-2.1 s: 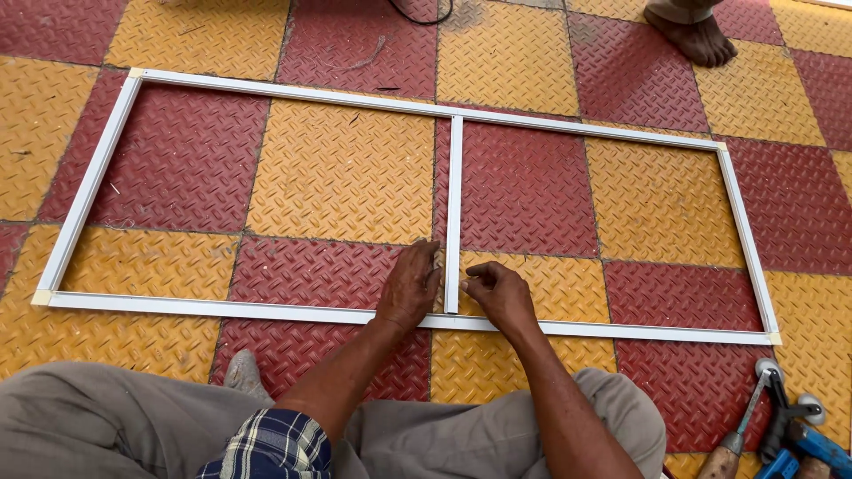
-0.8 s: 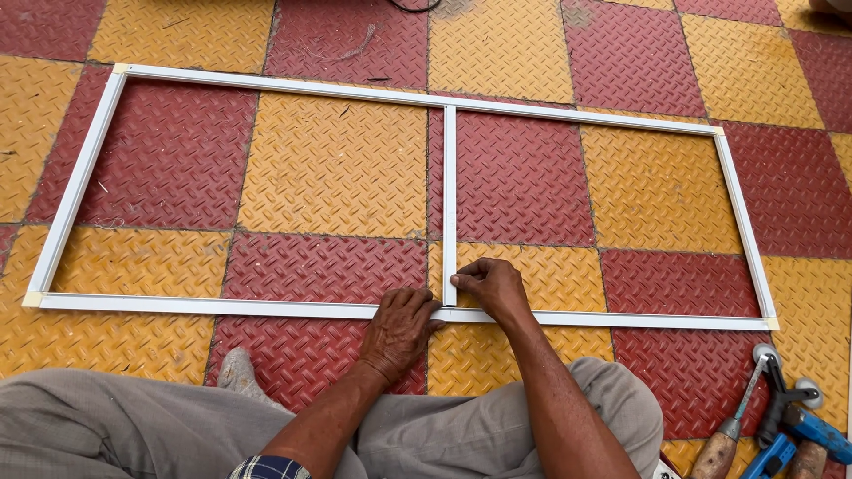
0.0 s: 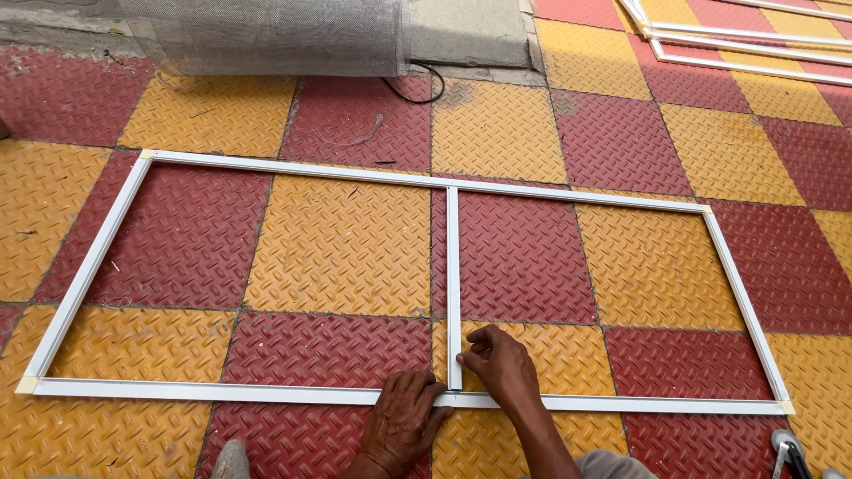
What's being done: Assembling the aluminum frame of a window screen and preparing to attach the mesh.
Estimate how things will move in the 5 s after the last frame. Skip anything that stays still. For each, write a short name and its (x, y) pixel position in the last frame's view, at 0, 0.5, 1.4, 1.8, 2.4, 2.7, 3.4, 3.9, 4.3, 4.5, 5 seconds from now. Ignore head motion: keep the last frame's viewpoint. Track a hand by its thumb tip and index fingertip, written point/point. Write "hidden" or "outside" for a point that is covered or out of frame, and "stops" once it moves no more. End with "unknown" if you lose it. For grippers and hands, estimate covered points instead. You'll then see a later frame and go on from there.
left hand: (450, 410)/(441, 384) (450, 411)/(445, 374) (452, 416)/(450, 389) (451, 410)/(452, 384) (449, 404)/(451, 371) (449, 402)/(450, 368) (447, 411)/(454, 379) stops
right hand: (456, 360)/(470, 345) (449, 300)/(455, 229) (450, 301)/(448, 222) (452, 303)/(451, 229) (447, 323)/(445, 269) (455, 356)/(457, 282) (454, 368)/(459, 287) (458, 364)/(458, 284) (459, 363)/(458, 285) (459, 359)/(458, 284) (458, 354)/(460, 297)

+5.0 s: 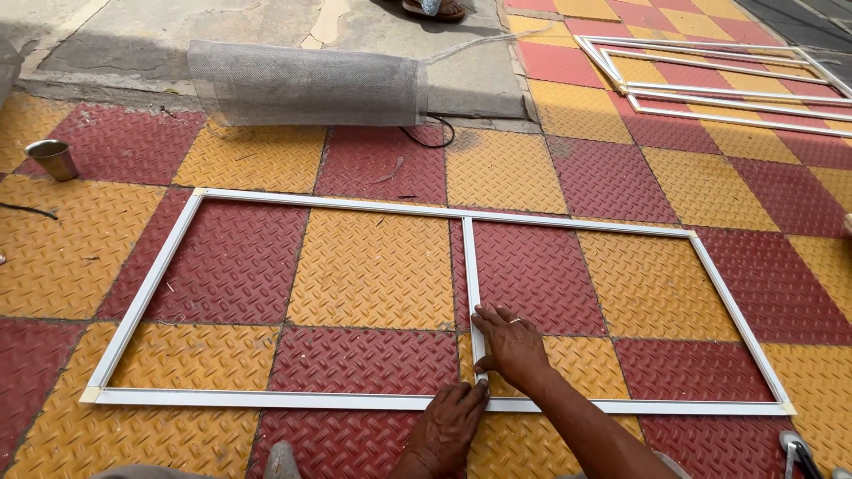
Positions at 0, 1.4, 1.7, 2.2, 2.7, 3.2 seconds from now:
rolled gray wire mesh sheet: (307, 84) (307, 84) (323, 81) (384, 15) (599, 161) (685, 377)
left hand: (471, 423)/(483, 393) (432, 163)/(440, 145) (417, 135)/(423, 126) outside outside/(537, 4) (495, 264)/(486, 250)
right hand: (479, 372)/(478, 316) (406, 323)/(410, 303) (413, 324)/(413, 315) (435, 225)/(455, 211) (486, 245)/(616, 163) (522, 418)/(604, 367)

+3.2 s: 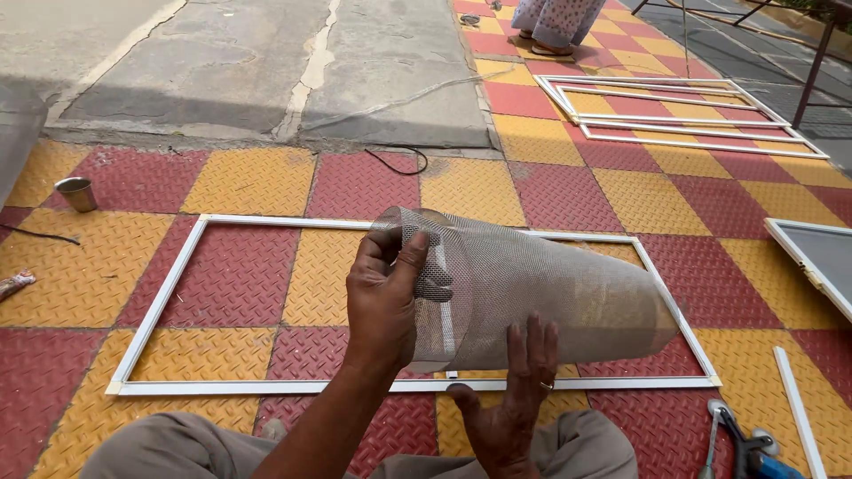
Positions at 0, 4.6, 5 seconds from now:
rolled gray wire mesh sheet: (526, 293) (510, 243) (523, 222)
left hand: (419, 239)/(418, 233) (241, 227)/(237, 220) (347, 203)/(350, 192)

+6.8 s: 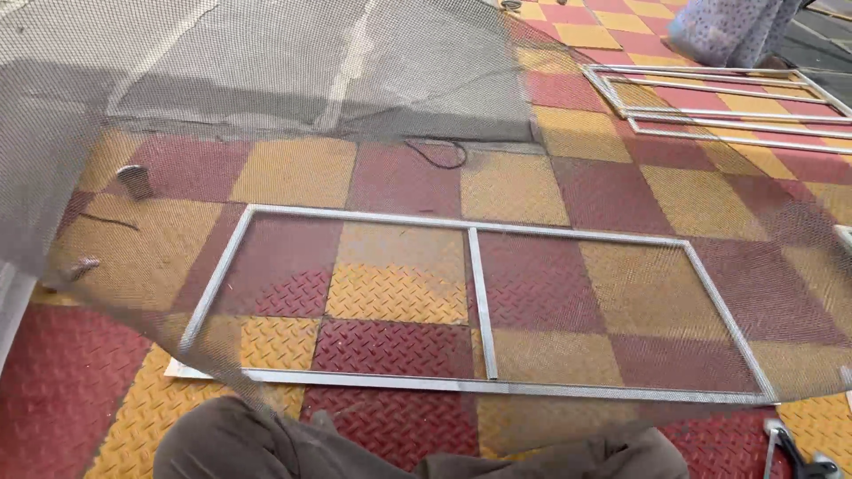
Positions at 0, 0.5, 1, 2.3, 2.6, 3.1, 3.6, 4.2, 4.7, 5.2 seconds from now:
white aluminum crossbar: (482, 301) (482, 301) (482, 301) (482, 301) (482, 305) (488, 310) (488, 311) (485, 309) (485, 296) (485, 277)
rolled gray wire mesh sheet: hidden hidden (215, 117) (256, 203) (256, 206) (253, 214) (251, 222) (258, 214) (266, 187) (322, 188)

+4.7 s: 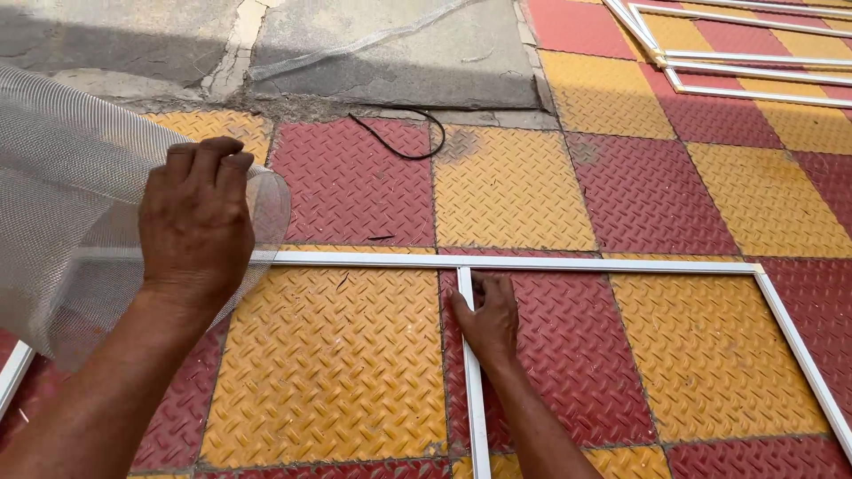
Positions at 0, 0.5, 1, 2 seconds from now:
white aluminum crossbar: (474, 375) (474, 341) (471, 316) (468, 307)
rolled gray wire mesh sheet: (113, 213) (222, 197) stops
left hand: (235, 186)/(246, 156) (451, 266)/(448, 243) (452, 261)/(445, 249) (464, 274)/(445, 248)

